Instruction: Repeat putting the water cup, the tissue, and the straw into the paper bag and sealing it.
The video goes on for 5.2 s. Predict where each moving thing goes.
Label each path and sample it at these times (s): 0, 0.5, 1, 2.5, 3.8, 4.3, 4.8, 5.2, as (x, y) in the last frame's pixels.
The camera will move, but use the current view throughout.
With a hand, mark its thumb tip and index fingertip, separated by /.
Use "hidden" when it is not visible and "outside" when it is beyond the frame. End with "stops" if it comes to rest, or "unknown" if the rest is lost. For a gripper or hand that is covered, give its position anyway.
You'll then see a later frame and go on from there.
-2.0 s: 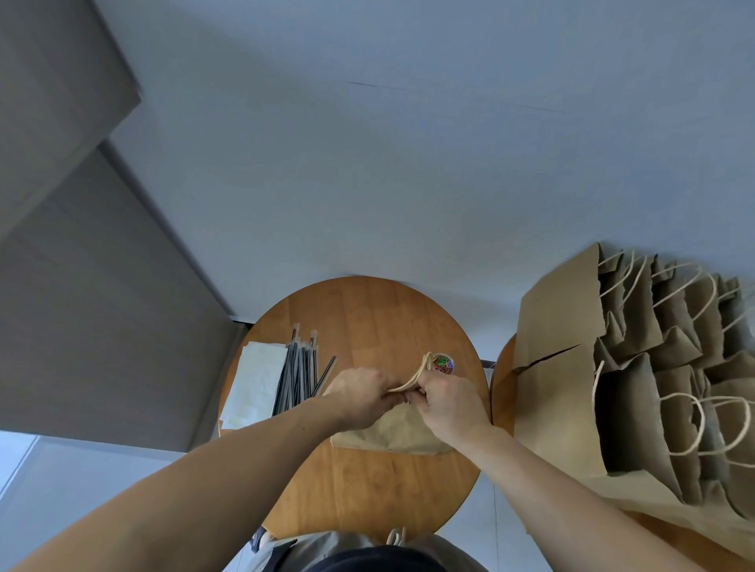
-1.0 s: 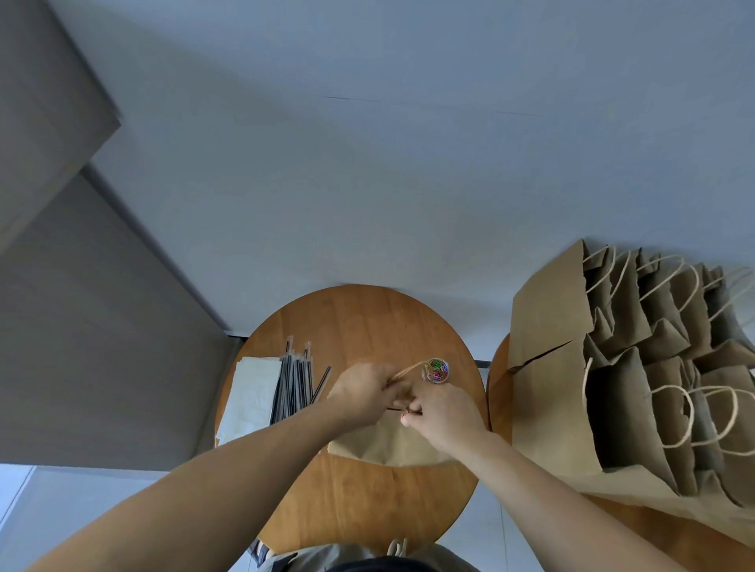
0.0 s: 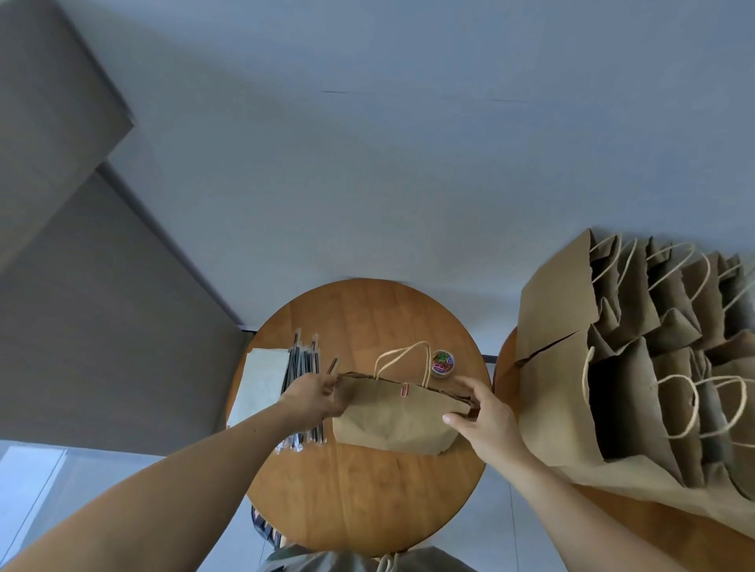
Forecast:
brown paper bag: (398, 415) (394, 375) (279, 260) outside outside outside outside hidden
red paper clip: (405, 390) (389, 342) (107, 194) hidden outside hidden hidden hidden
left hand: (348, 403)/(349, 391) (316, 358)/(322, 363) outside unknown
right hand: (445, 418)/(447, 385) (441, 360)/(443, 361) (255, 217)/(255, 218) unknown

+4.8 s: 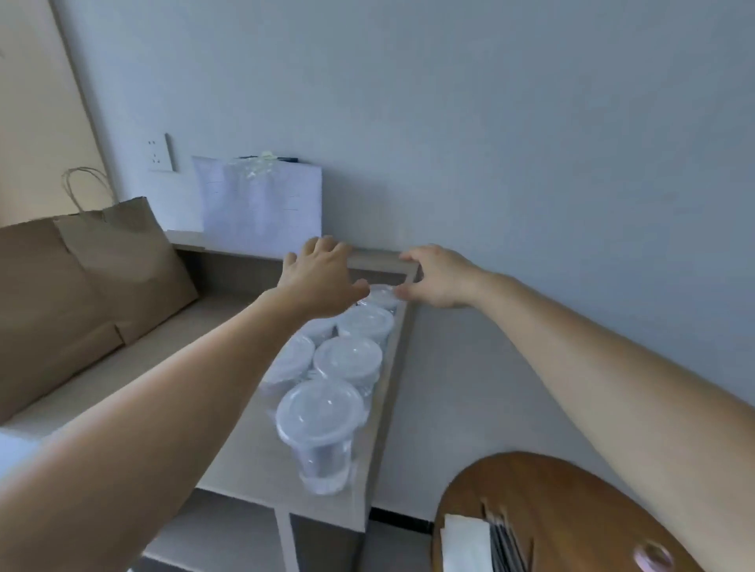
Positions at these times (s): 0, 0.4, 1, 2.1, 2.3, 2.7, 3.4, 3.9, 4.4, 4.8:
brown paper bag: hidden hidden outside outside outside outside outside (654, 505) stops
left hand: (364, 281)/(348, 245) (546, 348)/(530, 306) (707, 470)/(691, 432) outside outside (720, 545)/outside outside (593, 559)/(588, 541) (538, 402)/(523, 379) (417, 314)/(410, 288)
right hand: (390, 292)/(401, 255) (569, 361)/(577, 329) outside outside outside outside outside outside/(693, 543) (605, 417)/(581, 387) (477, 334)/(464, 307)

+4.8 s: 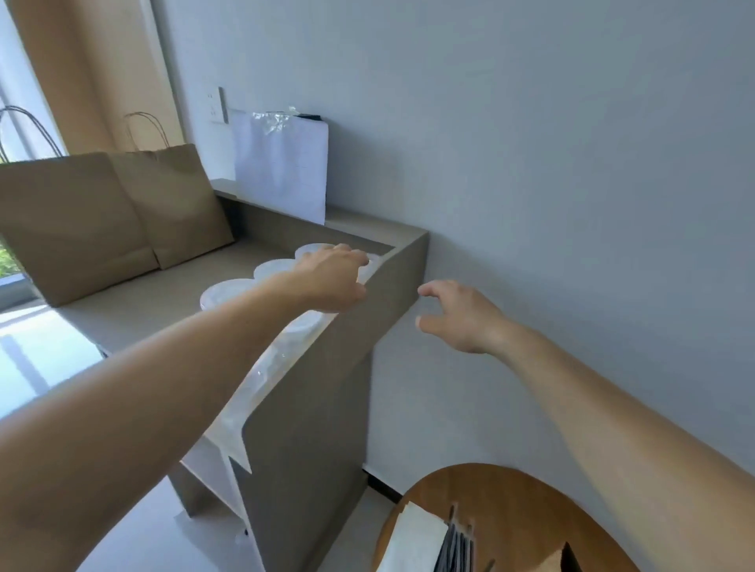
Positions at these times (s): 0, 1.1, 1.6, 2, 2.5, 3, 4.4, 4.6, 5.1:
brown paper bag: (559, 561) (559, 561) (559, 561) (559, 561) (559, 561) outside outside outside outside
clear lidded water cup: (231, 370) (214, 369) (324, 257) (539, 376) (647, 540) outside hidden hidden outside
left hand: (356, 283)/(365, 258) (204, 285)/(201, 278) (287, 239)/(297, 213) (456, 311)/(468, 284) (577, 489)/(576, 457) outside outside outside outside
right hand: (417, 318)/(421, 288) (203, 386)/(204, 317) (314, 267)/(331, 196) (517, 388)/(540, 312) (625, 564)/(640, 478) outside/(609, 550) outside outside outside

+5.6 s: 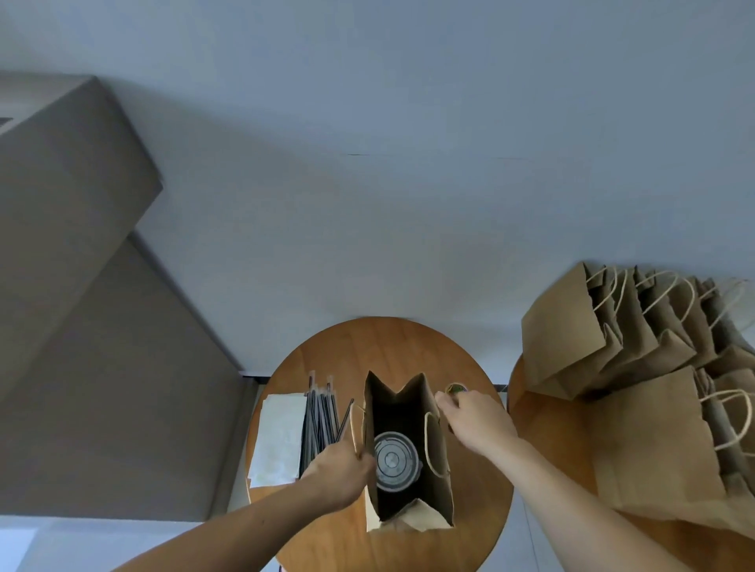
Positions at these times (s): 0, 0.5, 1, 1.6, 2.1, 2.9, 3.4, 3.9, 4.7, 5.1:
white tissue: (277, 439) (277, 439) (277, 439) (277, 439) (277, 439) (274, 425) (276, 435) (274, 426) (293, 362) (345, 335)
wrapped black straw: (343, 422) (343, 422) (343, 422) (343, 422) (343, 422) (343, 422) (344, 432) (341, 417) (299, 379) (354, 346)
left hand: (365, 452)/(363, 474) (362, 451)/(363, 473) (357, 487)/(352, 456) (250, 416)/(249, 404) (242, 438)/(244, 443) (264, 415)/(258, 419) (267, 427)/(273, 430) (264, 416)/(271, 418) (302, 373)/(305, 372) (357, 331)/(363, 330)
right hand: (439, 391)/(453, 426) (446, 397)/(449, 417) (414, 353)/(422, 351) (282, 403)/(282, 409) (291, 430)/(304, 437) (286, 426)/(287, 425) (335, 433)/(341, 438) (335, 426)/(335, 425) (291, 390)/(299, 390) (348, 351)/(358, 341)

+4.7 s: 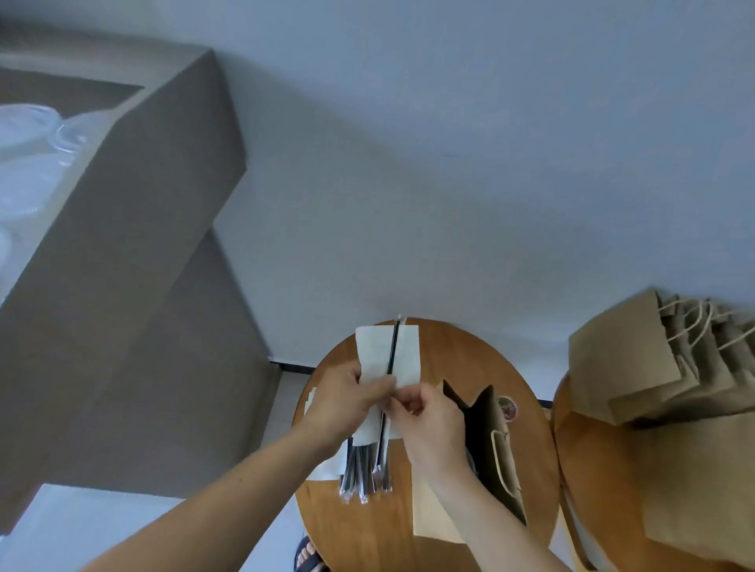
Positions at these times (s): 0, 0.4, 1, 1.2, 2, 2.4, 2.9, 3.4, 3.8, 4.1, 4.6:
brown paper bag: (474, 466) (474, 466) (474, 466) (468, 488) (480, 460) (486, 459) (469, 467) (454, 463) (455, 460) (474, 480) (493, 478)
white tissue: (387, 366) (459, 347) (516, 327) (469, 380) (447, 452) (449, 455) (471, 467) hidden hidden hidden hidden
wrapped black straw: (388, 383) (462, 359) (506, 335) (467, 387) (450, 440) (444, 442) (467, 473) hidden hidden hidden hidden
left hand: (393, 377)/(394, 377) (469, 344)/(471, 343) (463, 407)/(433, 396) (430, 423)/(427, 438) (424, 420)/(431, 436) (433, 417)/(438, 432) (413, 419)/(422, 422) (467, 497)/(458, 451) (472, 475)/(456, 478) (469, 472)/(466, 481) (485, 450)/(466, 460)
right hand: (382, 394)/(391, 395) (454, 362)/(463, 353) (500, 335)/(505, 332) (466, 388)/(467, 379) (457, 462)/(454, 464) (460, 454)/(461, 432) (526, 386)/(527, 381) (488, 436)/(475, 441) (481, 459)/(473, 458) (515, 452)/(497, 418) (520, 456)/(526, 460)

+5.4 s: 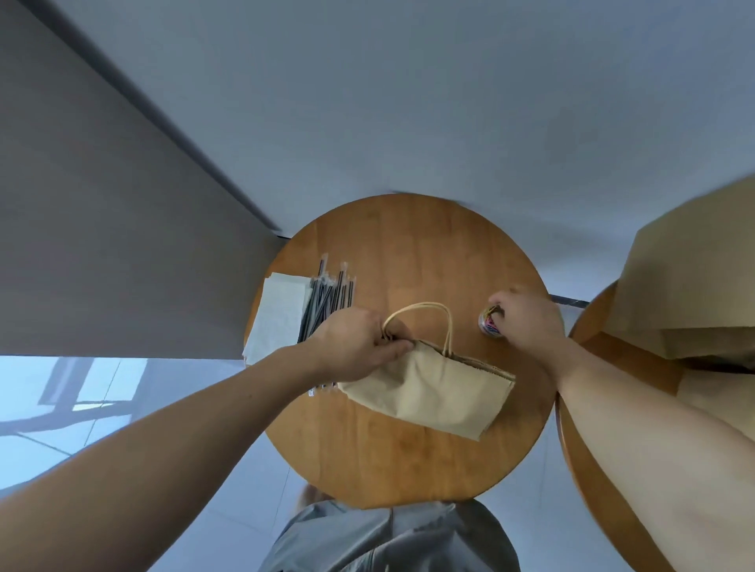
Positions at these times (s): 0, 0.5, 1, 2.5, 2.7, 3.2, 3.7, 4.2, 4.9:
brown paper bag: (432, 389) (432, 387) (434, 389) (420, 393) (412, 394) (399, 402) (393, 419) (396, 424) (403, 419)
small paper clip: hidden hidden hidden (475, 297) (459, 331) (414, 365) hidden hidden hidden
left hand: (407, 340)/(411, 343) (406, 340)/(412, 343) (406, 343)/(411, 346) (407, 341)/(410, 345) (402, 339)/(404, 345) (398, 349)/(400, 352) (400, 353)/(370, 373) (403, 356)/(374, 381) (404, 355)/(387, 363)
right hand: (502, 313)/(492, 307) (491, 315)/(487, 320) (506, 317)/(501, 314) (473, 302)/(471, 278) (461, 323)/(457, 316) (416, 366)/(414, 359) (416, 372)/(393, 358) (432, 352)/(422, 347) (437, 348)/(409, 324)

